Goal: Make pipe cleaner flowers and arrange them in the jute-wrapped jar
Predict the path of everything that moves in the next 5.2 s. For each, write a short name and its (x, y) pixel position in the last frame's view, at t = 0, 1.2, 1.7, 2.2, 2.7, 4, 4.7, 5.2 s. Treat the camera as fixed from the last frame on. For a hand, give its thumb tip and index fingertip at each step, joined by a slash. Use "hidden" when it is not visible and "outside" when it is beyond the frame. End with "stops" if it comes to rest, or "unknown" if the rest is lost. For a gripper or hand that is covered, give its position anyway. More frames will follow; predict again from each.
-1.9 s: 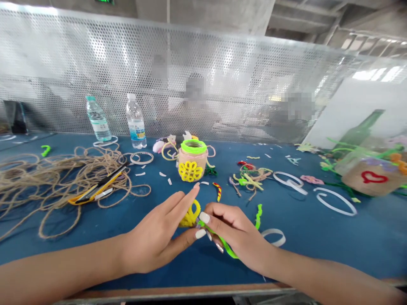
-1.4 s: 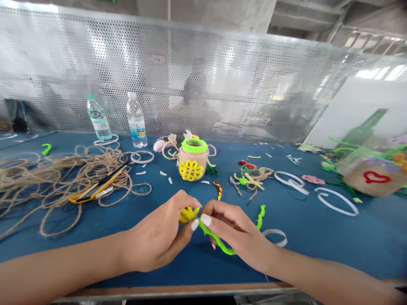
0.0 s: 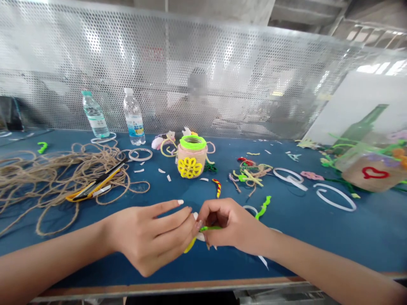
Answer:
yellow pipe cleaner flower with green stem: (199, 232) (201, 235) (202, 224) (201, 211) (195, 209) (199, 223) (198, 209) (195, 222)
left hand: (178, 242)/(197, 237) (188, 238)/(197, 230) (191, 220)/(197, 216) (190, 206)/(200, 205) (192, 209)/(195, 220) (181, 220)/(207, 209) (198, 222)/(202, 197) (200, 222)/(195, 218)
right hand: (199, 241)/(201, 228) (205, 244)/(206, 236) (208, 226)/(212, 229) (201, 204)/(193, 225) (195, 218)/(193, 229) (199, 220)/(200, 220) (206, 211)/(203, 212) (204, 223)/(206, 227)

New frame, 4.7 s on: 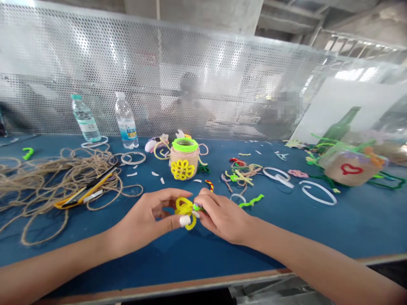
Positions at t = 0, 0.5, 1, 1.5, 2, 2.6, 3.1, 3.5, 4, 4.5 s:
yellow pipe cleaner flower with green stem: (189, 209) (187, 222) (189, 226) (183, 219) (183, 223) (189, 197) (186, 204) (188, 208) (187, 197) (193, 200)
left hand: (189, 222)/(193, 198) (192, 221)/(187, 218) (190, 219)/(187, 218) (186, 214)/(185, 204) (185, 216)/(187, 208) (185, 201)/(186, 188) (185, 205)/(186, 208) (185, 206)/(182, 217) (185, 198)/(183, 194) (185, 200)/(183, 197)
right hand: (198, 211)/(195, 212) (196, 222)/(198, 226) (196, 223)/(196, 224) (186, 220)/(192, 230) (187, 232)/(193, 235) (187, 206)/(194, 219) (189, 202)/(186, 202) (191, 198)/(199, 209) (197, 191)/(200, 203) (189, 194)/(196, 207)

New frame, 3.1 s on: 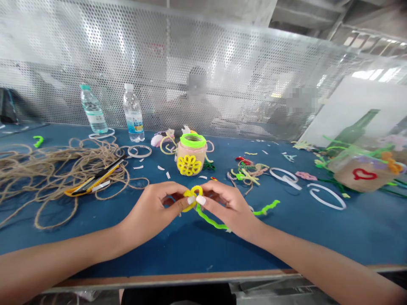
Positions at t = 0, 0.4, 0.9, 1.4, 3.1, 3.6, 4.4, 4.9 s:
yellow pipe cleaner flower with green stem: (195, 199) (196, 204) (196, 192) (202, 196) (162, 152) (151, 138) (241, 118) (289, 73)
curled white plastic strip: (252, 210) (252, 210) (252, 210) (252, 210) (202, 203) (190, 202) (229, 162) (237, 163)
left hand: (194, 200)/(194, 204) (193, 201)/(190, 211) (194, 193)/(191, 189) (193, 195)/(192, 192) (156, 150)/(150, 142) (141, 134)/(132, 125) (245, 109)/(242, 77) (248, 120)/(245, 82)
right hand: (198, 197)/(194, 198) (201, 194)/(208, 205) (206, 186)/(208, 199) (199, 189)/(204, 202) unknown

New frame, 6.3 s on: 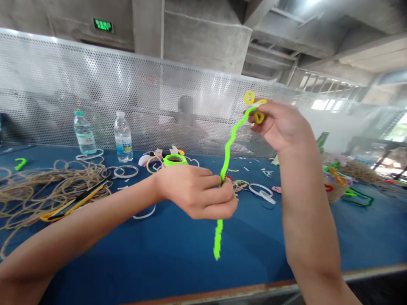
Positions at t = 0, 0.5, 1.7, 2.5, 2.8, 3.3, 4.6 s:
yellow pipe cleaner flower with green stem: (251, 109) (249, 108) (222, 125) (210, 131) (207, 128) (206, 130) (205, 122)
left hand: (226, 202)/(226, 199) (216, 159)/(218, 156) (194, 138)/(213, 123) (197, 138)/(196, 144) (195, 138)/(197, 135) (182, 115)/(194, 102) (173, 114)/(189, 89)
right hand: (251, 107)/(253, 103) (249, 108)/(257, 98) (219, 124)/(225, 116) (201, 137)/(215, 128) (203, 132)/(216, 125) (204, 131)/(216, 127) (207, 124)/(213, 121)

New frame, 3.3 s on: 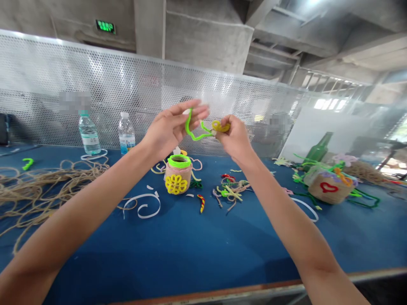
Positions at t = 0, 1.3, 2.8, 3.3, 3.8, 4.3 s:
yellow pipe cleaner flower with green stem: (212, 130) (213, 122) (217, 123) (216, 122) (220, 121) (224, 120)
left hand: (190, 116)/(201, 102) (183, 115)/(198, 90) (195, 138)/(207, 105) (194, 138)/(207, 108) (195, 132)/(207, 111) (202, 117)/(207, 108)
right hand: (210, 131)/(222, 127) (214, 125)/(220, 122) (216, 119)/(232, 122) (214, 120)/(236, 124) (220, 117)/(242, 121) (228, 118)/(248, 122)

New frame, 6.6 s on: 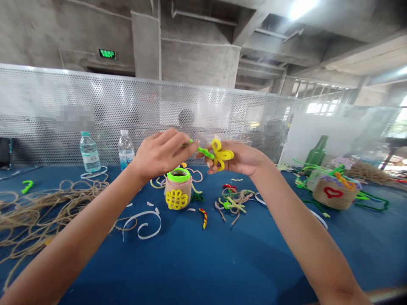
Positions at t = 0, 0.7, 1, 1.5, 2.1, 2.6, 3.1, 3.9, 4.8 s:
yellow pipe cleaner flower with green stem: (214, 155) (199, 154) (197, 132) (208, 140) (208, 146) (204, 146) (204, 147) (189, 145) (210, 137)
left hand: (189, 145)/(196, 146) (198, 156)/(195, 171) (189, 143)/(187, 149) (196, 154)/(195, 152) (205, 154)/(203, 157) (207, 152)/(205, 158) (203, 156)/(203, 160) (201, 165)/(207, 161) (198, 157)/(201, 156)
right hand: (213, 141)/(206, 155) (206, 149)/(199, 157) (217, 150)/(216, 111) (206, 140)/(203, 142) (206, 145)/(206, 149) (202, 149)/(206, 153) (197, 153)/(208, 154) (202, 147)/(198, 154) (202, 146)/(206, 146)

